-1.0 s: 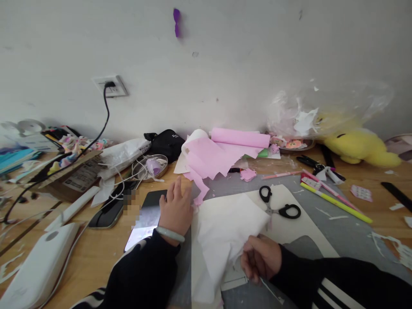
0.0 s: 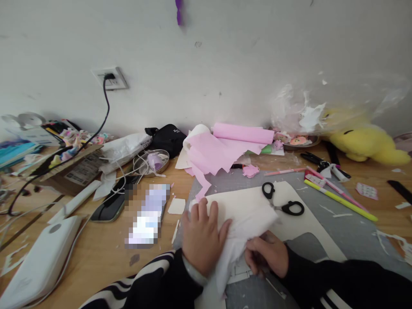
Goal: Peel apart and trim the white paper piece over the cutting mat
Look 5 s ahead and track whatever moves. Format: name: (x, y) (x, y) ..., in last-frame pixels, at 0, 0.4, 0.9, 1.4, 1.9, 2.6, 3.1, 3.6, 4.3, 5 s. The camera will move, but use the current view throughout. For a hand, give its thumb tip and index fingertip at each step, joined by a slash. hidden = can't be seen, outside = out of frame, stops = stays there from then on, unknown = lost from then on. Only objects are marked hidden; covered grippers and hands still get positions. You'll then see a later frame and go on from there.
white paper sheet: (238, 237) (235, 240) (234, 240) (234, 239) (234, 240) (234, 241) (233, 241) (234, 241) (249, 255) (239, 246)
left hand: (227, 219)/(217, 204) (204, 209)/(189, 201) (201, 209)/(186, 202) (202, 205)/(186, 197) (201, 202)/(184, 195) (200, 204)/(186, 199) (198, 214)/(183, 208) (198, 214)/(181, 206) (268, 236)/(272, 240) (245, 218)/(245, 217)
right hand: (247, 243)/(253, 267) (246, 244)/(252, 266) (246, 244)/(252, 266) (246, 245)/(251, 265) (246, 246)/(252, 266) (245, 245)/(252, 267) (246, 246)/(252, 268) (246, 246)/(252, 268) (258, 248)/(258, 260) (251, 236)/(252, 235)

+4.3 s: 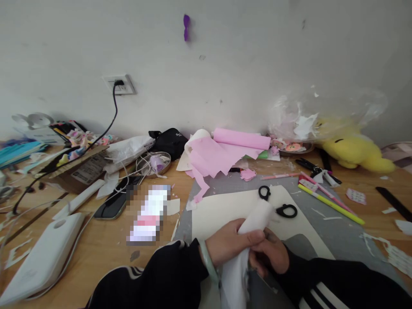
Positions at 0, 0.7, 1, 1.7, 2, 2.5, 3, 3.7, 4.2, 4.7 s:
white paper sheet: (243, 251) (233, 243) (233, 245) (232, 243) (229, 242) (234, 249) (234, 250) (236, 251) (232, 248) (234, 251)
left hand: (260, 232)/(265, 238) (240, 217)/(240, 216) (244, 223)/(245, 220) (236, 214)/(237, 214) (234, 212)/(233, 208) (247, 227)/(244, 224) (245, 224)/(244, 227) (245, 227)/(244, 228) (240, 219)/(240, 222) (242, 224)/(240, 227)
right hand: (251, 244)/(251, 255) (245, 233)/(246, 233) (240, 230)/(237, 230) (244, 236)/(244, 234) (243, 237)/(245, 236) (241, 235)/(235, 235) (241, 239)/(236, 237) (243, 240)/(237, 238) (243, 237)/(243, 238) (245, 239)/(242, 239)

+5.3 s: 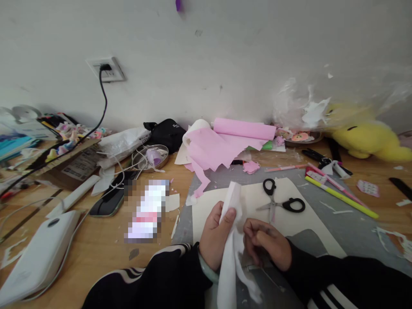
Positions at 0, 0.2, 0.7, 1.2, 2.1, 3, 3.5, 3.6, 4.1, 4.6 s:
white paper sheet: (231, 244) (236, 248) (240, 251) (234, 246) (238, 247) (241, 249) (236, 246) (234, 244) (240, 247) (241, 249)
left hand: (236, 209)/(236, 207) (243, 216)/(244, 218) (248, 223)/(245, 227) (239, 212)/(237, 215) (242, 215)/(241, 215) (246, 221)/(242, 222) (237, 213)/(234, 204) (234, 209)/(227, 199) (243, 216)/(243, 210) (246, 219)/(244, 213)
right hand: (251, 239)/(253, 239) (250, 234)/(249, 234) (251, 238)/(246, 240) (250, 236)/(251, 237) (249, 236)/(250, 236) (248, 233)/(245, 232) (250, 235)/(251, 234) (250, 235)/(253, 233) (244, 232)/(245, 236) (248, 232)/(243, 230)

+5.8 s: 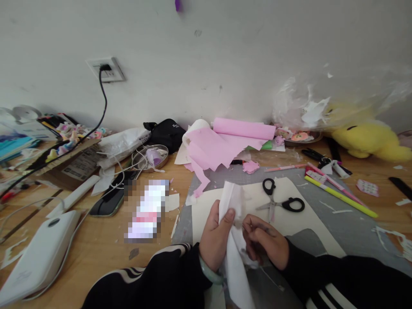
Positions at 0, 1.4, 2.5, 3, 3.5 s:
white paper sheet: (234, 244) (240, 250) (234, 244) (240, 249) (240, 249)
left hand: (234, 210)/(229, 202) (248, 223)/(245, 221) (233, 210)/(230, 203) (246, 218)/(244, 216) (247, 219)/(246, 217)
right hand: (248, 234)/(249, 234) (247, 232)/(245, 232) (244, 231)/(247, 233) (244, 232)/(242, 231) (245, 234)/(239, 229)

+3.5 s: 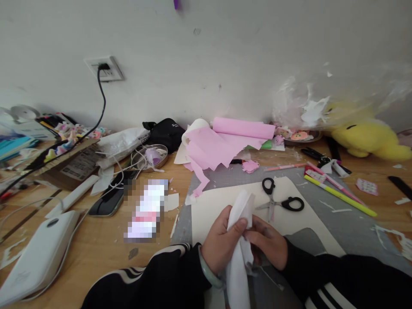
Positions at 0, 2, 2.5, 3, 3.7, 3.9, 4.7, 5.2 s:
white paper sheet: (240, 249) (237, 250) (243, 223) (245, 226) (244, 226) (244, 226) (243, 225) (246, 228)
left hand: (247, 218)/(245, 216) (239, 212)/(242, 206) (245, 196)/(248, 195) (248, 201)/(249, 195) (249, 203)/(249, 199) (248, 203)/(248, 198) (247, 200)/(246, 198) (252, 205)/(252, 207)

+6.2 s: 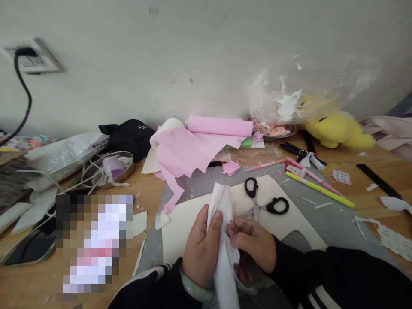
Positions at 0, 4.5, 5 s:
left hand: (223, 212)/(223, 206) (230, 218)/(230, 215) (227, 217)/(229, 212)
right hand: (229, 239)/(231, 238) (231, 238)/(216, 228) (231, 235)/(220, 228)

